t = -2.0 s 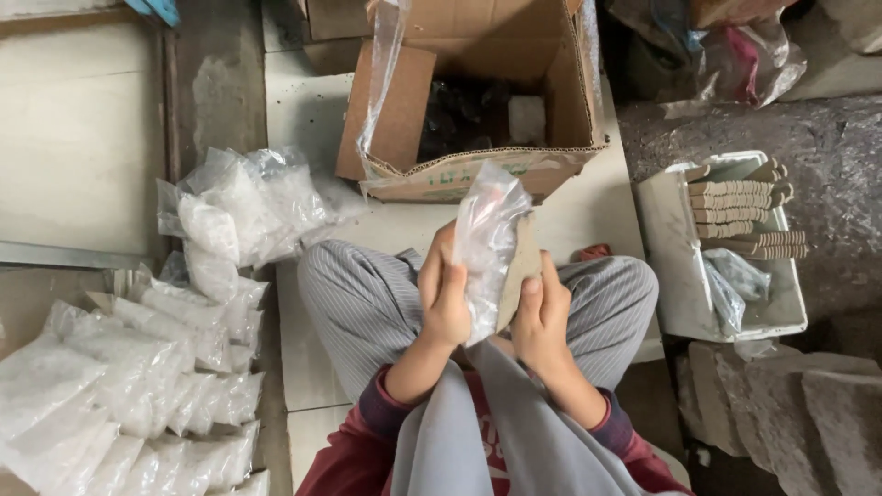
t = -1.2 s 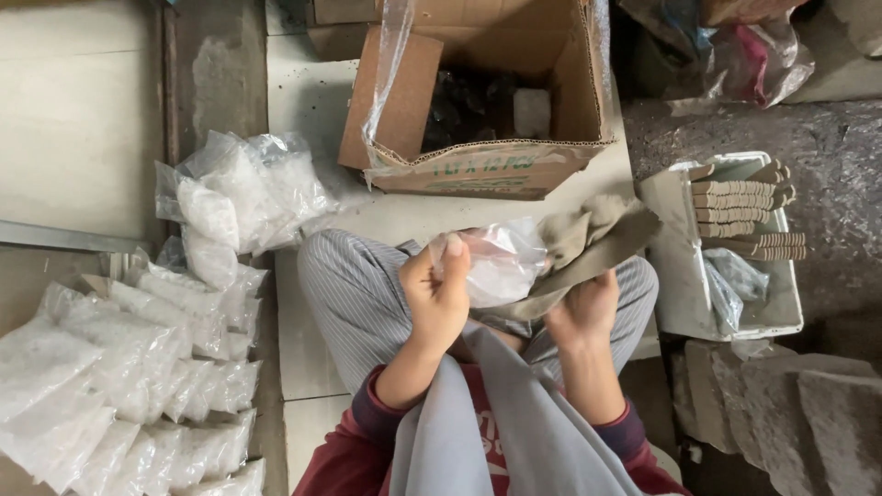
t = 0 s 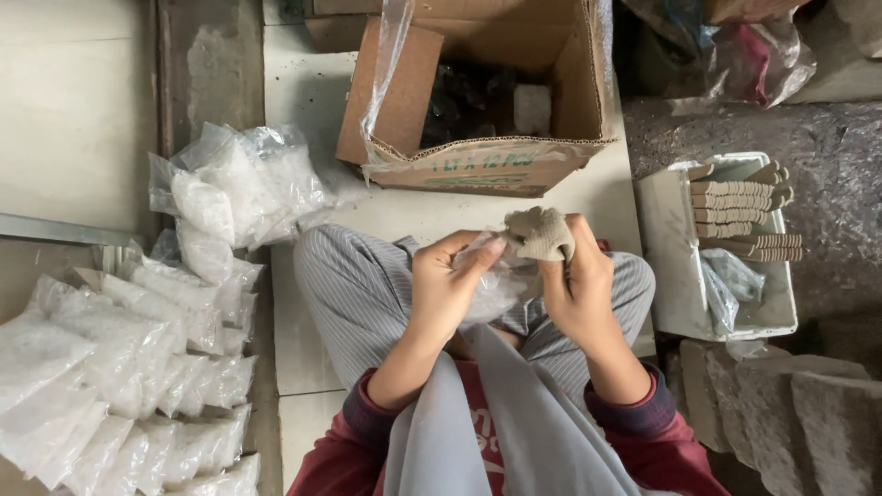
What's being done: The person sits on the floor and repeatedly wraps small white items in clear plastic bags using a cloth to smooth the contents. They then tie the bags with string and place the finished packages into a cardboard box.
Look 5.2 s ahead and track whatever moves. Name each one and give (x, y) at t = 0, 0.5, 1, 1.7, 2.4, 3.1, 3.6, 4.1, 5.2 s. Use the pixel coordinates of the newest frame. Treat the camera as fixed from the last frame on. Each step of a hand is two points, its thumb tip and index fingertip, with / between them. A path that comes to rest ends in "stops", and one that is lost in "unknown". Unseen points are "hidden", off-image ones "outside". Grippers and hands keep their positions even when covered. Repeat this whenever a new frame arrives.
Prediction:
clear plastic bag of white granules: (493, 287) (489, 287) (511, 297) (480, 326) (478, 279) (482, 282) (492, 305) (486, 289) (489, 304)
olive-beige cloth: (537, 237) (533, 265) (570, 274) (566, 298) (511, 286) (539, 258) (538, 260) (541, 275) (538, 293)
left hand: (504, 239)/(504, 241) (501, 242)/(503, 248) (472, 304)/(527, 260) (512, 315)/(499, 319) (490, 236)/(482, 240) (510, 280)/(485, 272) (500, 268)/(477, 285) (489, 245)/(468, 288) (494, 260)/(485, 295)
right hand: (550, 243)/(541, 252) (524, 272)/(519, 249) (548, 289)/(553, 286) (561, 320)/(542, 308) (484, 285)/(496, 268) (523, 246)/(500, 189) (529, 255)/(511, 210) (534, 268)/(521, 208) (531, 281)/(507, 219)

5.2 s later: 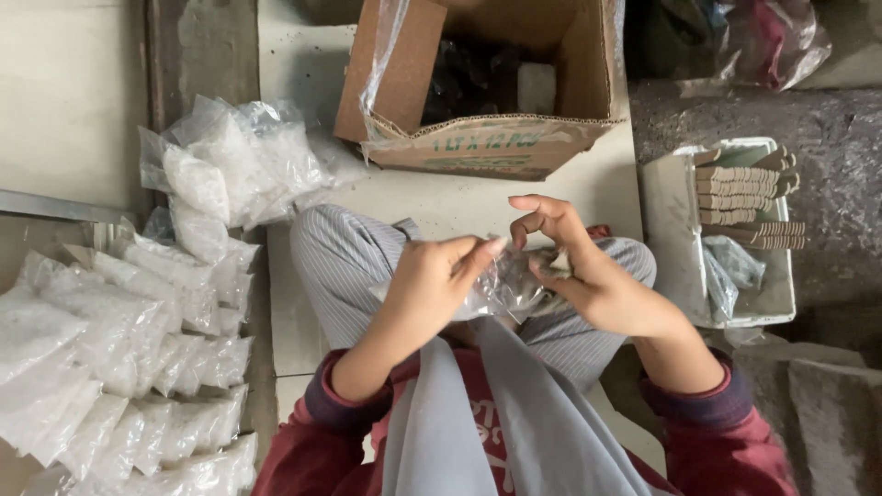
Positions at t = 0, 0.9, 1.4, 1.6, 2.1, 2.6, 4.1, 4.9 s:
clear plastic bag of white granules: (489, 287) (493, 285) (475, 257) (489, 239) (472, 227) (445, 205) (481, 241) (436, 215)
olive-beige cloth: (540, 276) (569, 247) (538, 213) (511, 242) (517, 259) (521, 274) (506, 213) (497, 216)
left hand: (496, 242)/(486, 278) (505, 239)/(478, 279) (468, 221)/(483, 255) (464, 207)/(496, 224) (411, 175)/(449, 182) (411, 193)/(433, 148) (459, 238)/(507, 192) (377, 188)/(421, 150)
right hand: (533, 264)/(510, 199) (575, 230)/(563, 181) (469, 297)/(456, 211) (525, 254)/(509, 165) (537, 241)/(502, 233) (540, 262)/(525, 223) (519, 177)/(528, 118) (522, 225)/(504, 205)

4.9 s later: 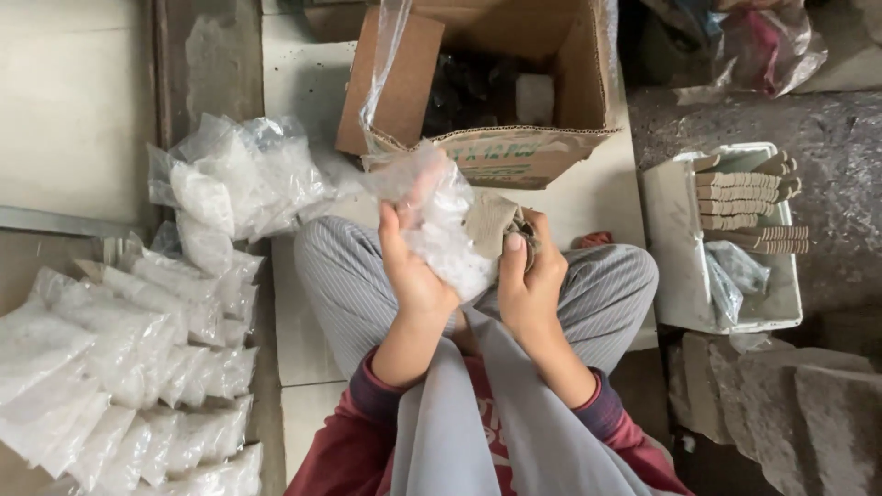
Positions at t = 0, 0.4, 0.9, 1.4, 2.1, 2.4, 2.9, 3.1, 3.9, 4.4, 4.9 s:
clear plastic bag of white granules: (438, 227) (432, 216) (454, 224) (440, 241) (437, 253) (460, 254) (445, 260) (456, 256) (469, 225) (471, 235) (507, 248)
olive-beige cloth: (499, 227) (521, 228) (629, 192) (544, 241) (531, 221) (554, 207) (639, 191) (552, 215) (451, 257) (536, 222) (585, 222)
left hand: (381, 202)/(424, 164) (360, 187)/(395, 154) (491, 256)/(473, 278) (476, 270)/(460, 256) (481, 266)/(474, 266) (511, 277)/(481, 247) (475, 286)/(452, 262) (494, 287)/(467, 256) (421, 249)/(466, 228) (444, 265)/(452, 245) (447, 223)/(453, 229)
right hand: (523, 236)/(506, 217) (522, 241)/(515, 227) (603, 235)/(624, 193) (539, 236)/(536, 237) (570, 221)/(583, 179) (558, 208)/(560, 188) (659, 178)/(657, 172) (543, 216)/(555, 180) (447, 272)/(439, 243) (539, 229)/(545, 200) (602, 242)/(566, 245)

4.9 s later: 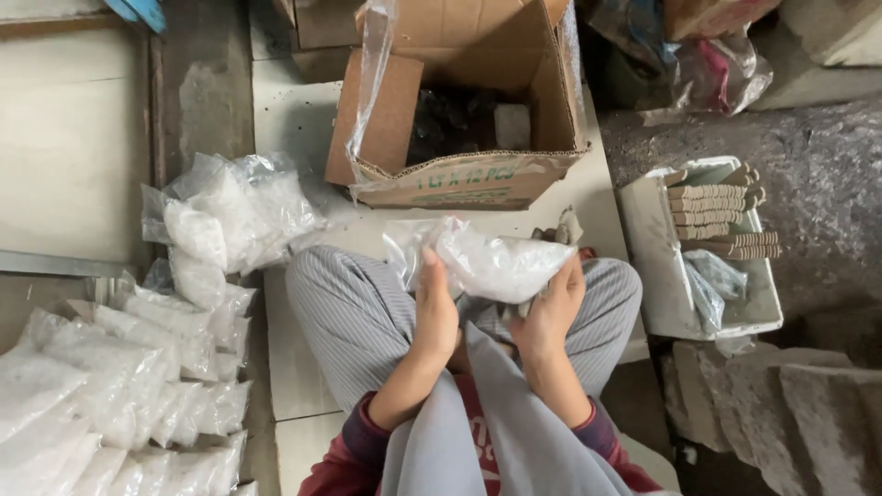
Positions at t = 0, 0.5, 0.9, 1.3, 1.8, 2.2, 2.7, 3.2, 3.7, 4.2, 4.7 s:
clear plastic bag of white granules: (485, 262) (452, 280) (445, 284) (421, 285) (397, 261) (124, 456) outside outside hidden hidden hidden
olive-beige cloth: (560, 237) (547, 327) (437, 298) (461, 238) (474, 230) (266, 363) outside (355, 344) (536, 213) (546, 152) (547, 167)
clear plastic bag of white granules: (511, 127) (511, 127) (511, 127) (511, 127) (511, 127) (511, 127) (511, 127) (511, 127) (511, 127) (511, 127) (509, 148)
open cardboard box: (463, 107) (463, 107) (463, 107) (463, 107) (463, 107) (463, 107) (463, 107) (463, 107) (465, 111) (460, 133) (451, 116)
left hand: (430, 244)/(438, 251) (416, 246)/(435, 209) (424, 268)/(440, 234) (396, 273)/(404, 246) (406, 269)/(378, 247) (225, 413)/(162, 423) outside (194, 405)/(196, 403) (445, 186)/(441, 164) (448, 221)/(452, 218) (430, 197)/(442, 206)
right hand: (577, 255)/(544, 260) (534, 355)/(543, 309) (457, 277)/(443, 233) (478, 246)/(459, 250) (480, 241)/(474, 234) (264, 394)/(261, 338) outside (345, 322)/(354, 327) (538, 212)/(545, 156) (547, 129)/(531, 125) (510, 151)/(506, 157)

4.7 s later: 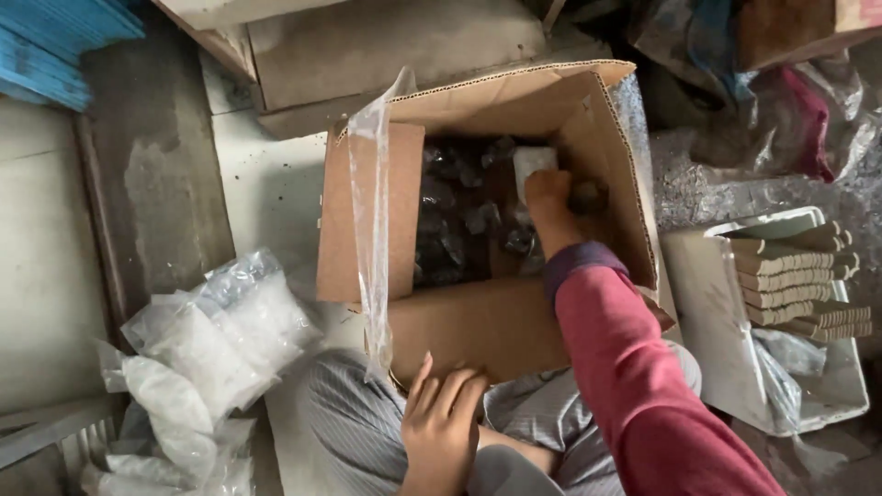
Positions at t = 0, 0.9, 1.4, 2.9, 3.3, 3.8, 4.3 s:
olive-beige cloth: (584, 200) (564, 303) outside outside (530, 419) (518, 427) (528, 442)
clear plastic bag of white granules: (535, 172) (513, 262) (574, 459) (526, 463) (490, 408) (487, 391) (493, 397)
open cardboard box: (485, 220) (490, 229) (505, 338) stops
left hand: (477, 376)/(492, 378) (484, 394)/(489, 383) outside (533, 478)/(535, 474) (481, 415)/(467, 405) (496, 413)/(488, 410) (501, 427)/(496, 426)
right hand: (538, 183)/(533, 186) (540, 278)/(557, 279) (663, 484)/(660, 477) (558, 488)/(567, 482) (507, 417)/(510, 420) (499, 427)/(498, 421) (515, 436)/(524, 442)

